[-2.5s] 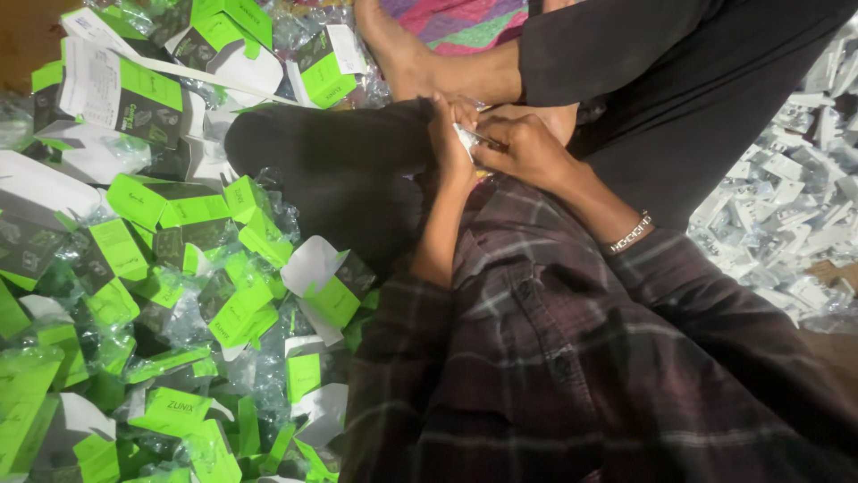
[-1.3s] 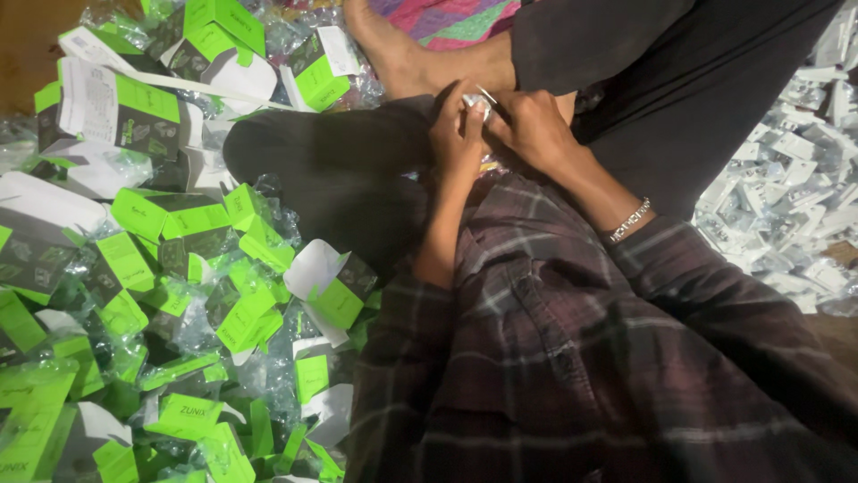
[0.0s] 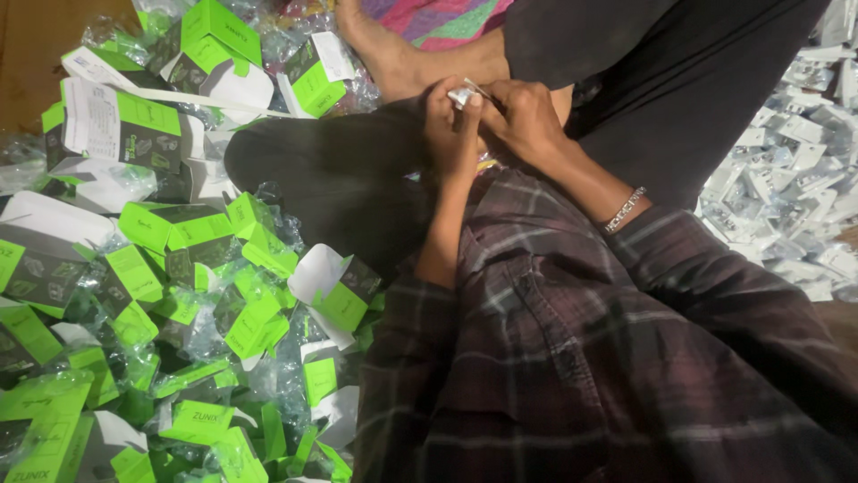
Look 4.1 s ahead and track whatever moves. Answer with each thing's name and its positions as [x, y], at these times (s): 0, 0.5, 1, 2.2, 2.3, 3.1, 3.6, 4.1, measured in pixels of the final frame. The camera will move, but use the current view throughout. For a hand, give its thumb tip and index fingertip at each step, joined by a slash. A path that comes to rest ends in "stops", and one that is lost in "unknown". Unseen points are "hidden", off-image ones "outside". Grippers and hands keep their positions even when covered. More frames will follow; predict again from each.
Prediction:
small white electrical switch: [460, 97] [466, 87] [469, 95] [495, 112] [490, 111] [468, 103] [477, 107] [476, 103]
thin metal screwdriver: [481, 91] [492, 76] [493, 67] hidden hidden [487, 88] [490, 97] [491, 88]
left hand: [475, 96]/[458, 78] [476, 85]/[466, 70] [463, 79]/[457, 55] [498, 97]/[499, 71] [489, 94]/[492, 71] [452, 79]/[474, 69] [457, 88]/[481, 80] [477, 91]/[481, 70]
right hand: [455, 89]/[470, 86] [471, 63]/[476, 73] [461, 53]/[455, 71] [510, 4]/[509, 36] unknown

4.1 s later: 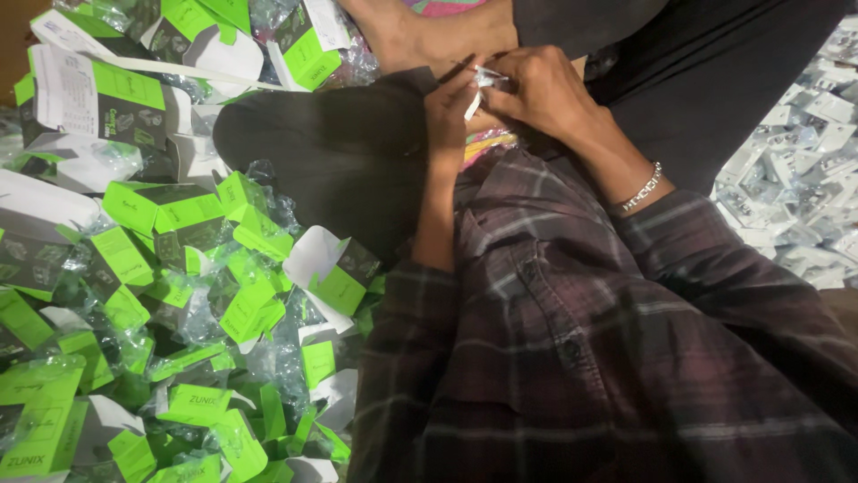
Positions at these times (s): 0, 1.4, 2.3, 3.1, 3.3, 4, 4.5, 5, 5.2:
small white electrical switch: [477, 91] [467, 91] [477, 106] [456, 132] [453, 127] hidden hidden hidden hidden
thin metal screwdriver: [495, 74] [482, 72] hidden hidden hidden hidden hidden [439, 147] [442, 146]
left hand: [479, 76]/[485, 50] [461, 66]/[467, 48] [473, 102]/[474, 84] [446, 115]/[452, 93] [460, 132]/[460, 107] outside [403, 115]/[418, 92] [55, 245]/[78, 233] outside
right hand: [472, 86]/[483, 67] [463, 82]/[462, 57] unknown

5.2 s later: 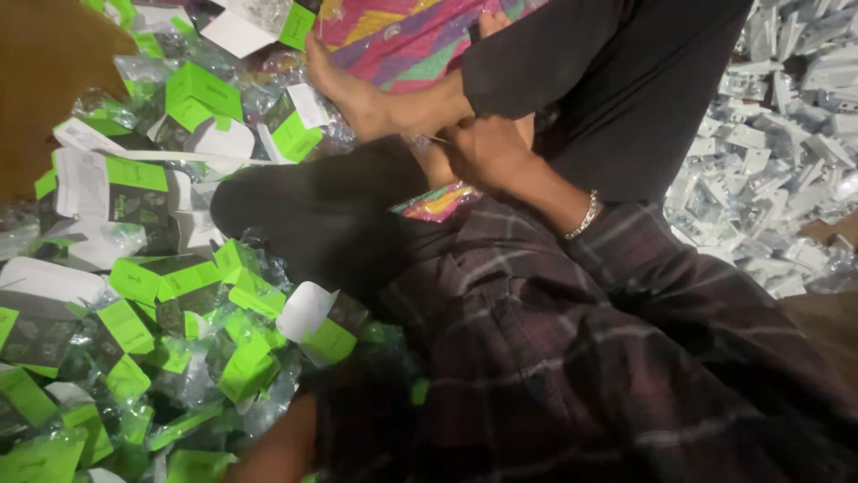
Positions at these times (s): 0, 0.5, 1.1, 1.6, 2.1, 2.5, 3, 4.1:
thin metal screwdriver: [440, 140] hidden hidden hidden [453, 165] [448, 148] [444, 151] [453, 161]
small white electrical switch: hidden hidden outside [438, 145] [441, 157] [438, 154] [438, 156] [438, 162]
left hand: [99, 328]/[113, 306] [239, 224]/[228, 216] [416, 157]/[407, 144] [138, 414]/[127, 371] [418, 143]/[440, 134] [414, 139]/[435, 135] [419, 139]/[438, 137] [417, 144]/[440, 140]
right hand: [455, 153]/[447, 138] [580, 81]/[573, 83] outside/[778, 2] [458, 151]/[443, 170] [458, 172]/[450, 167] [460, 161]/[454, 154] [461, 165]/[445, 148] [447, 169]/[452, 166]

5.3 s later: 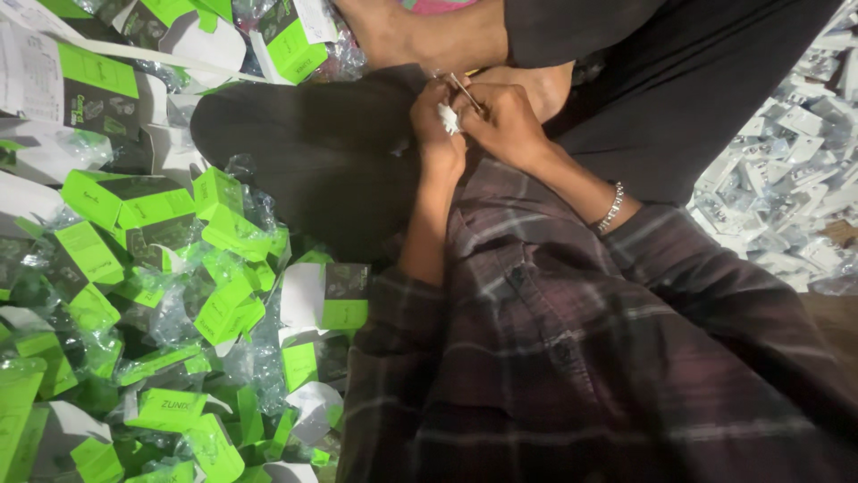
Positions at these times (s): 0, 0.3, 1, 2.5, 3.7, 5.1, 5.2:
small white electrical switch: [448, 118] [453, 127] [475, 91] [479, 87] [468, 100] [468, 82] [467, 83]
left hand: [438, 92]/[454, 86] [468, 97]/[464, 94] [476, 85]/[469, 73] [480, 89]/[473, 77] [465, 93]/[463, 71] [475, 87]/[465, 69] [475, 88]/[465, 70]
right hand: [464, 111]/[459, 111] [463, 120]/[461, 117] [487, 80]/[484, 88] [492, 64]/[487, 74] [496, 79]/[493, 73] [485, 97]/[483, 94] [485, 95]/[480, 88]

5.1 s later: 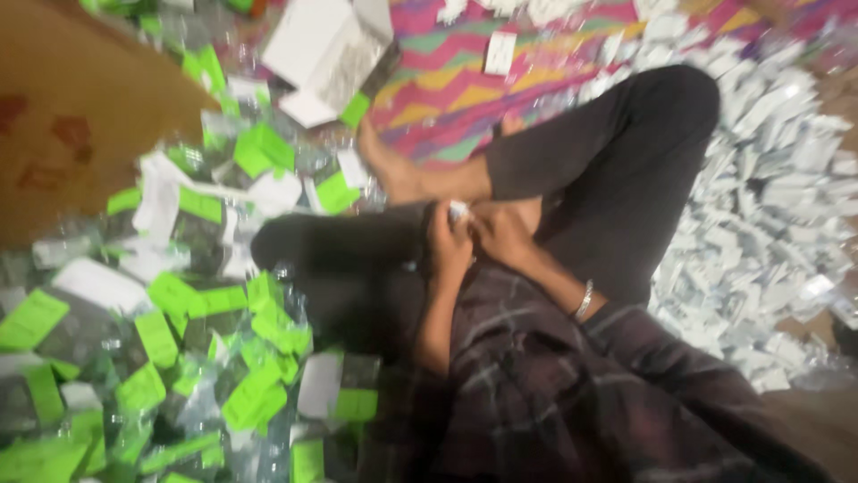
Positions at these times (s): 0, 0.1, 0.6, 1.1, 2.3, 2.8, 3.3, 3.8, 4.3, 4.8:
small white electrical switch: [459, 211] [458, 211] [460, 230] [455, 212] [459, 212] [460, 205] stops
left hand: [464, 214]/[456, 202] [464, 215]/[456, 202] [470, 224]/[456, 214] [455, 213]/[452, 198] [448, 210]/[447, 201] [458, 210]/[462, 201] [452, 206]/[454, 191] [449, 209]/[446, 210] [428, 207]/[441, 212] [446, 209]/[447, 191]
right hand: [472, 221]/[471, 219] [473, 220]/[468, 215] [485, 184]/[478, 187] [467, 210]/[466, 211] [463, 222]/[460, 213] [470, 213]/[465, 200] [468, 200]/[465, 195] [462, 210]/[463, 199] [470, 197]/[469, 203] [472, 185]/[472, 196]

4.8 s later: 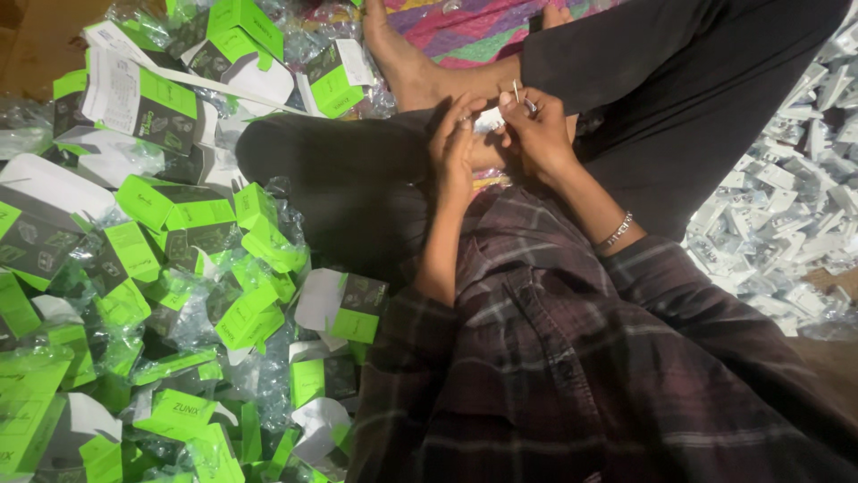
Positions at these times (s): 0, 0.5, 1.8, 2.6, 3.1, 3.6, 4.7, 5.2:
left hand: [469, 123]/[471, 101] [464, 124]/[466, 131] [476, 124]/[470, 136] [488, 126]/[486, 111] [477, 129]/[476, 115] [483, 127]/[482, 118] [490, 122]/[494, 113] [487, 120]/[494, 115]
right hand: [502, 96]/[500, 110] [481, 137]/[485, 142] [492, 123]/[479, 138] [498, 108]/[489, 126] [494, 116]/[490, 116] [501, 103]/[491, 110] [496, 116]/[484, 112] [503, 114]/[501, 106]

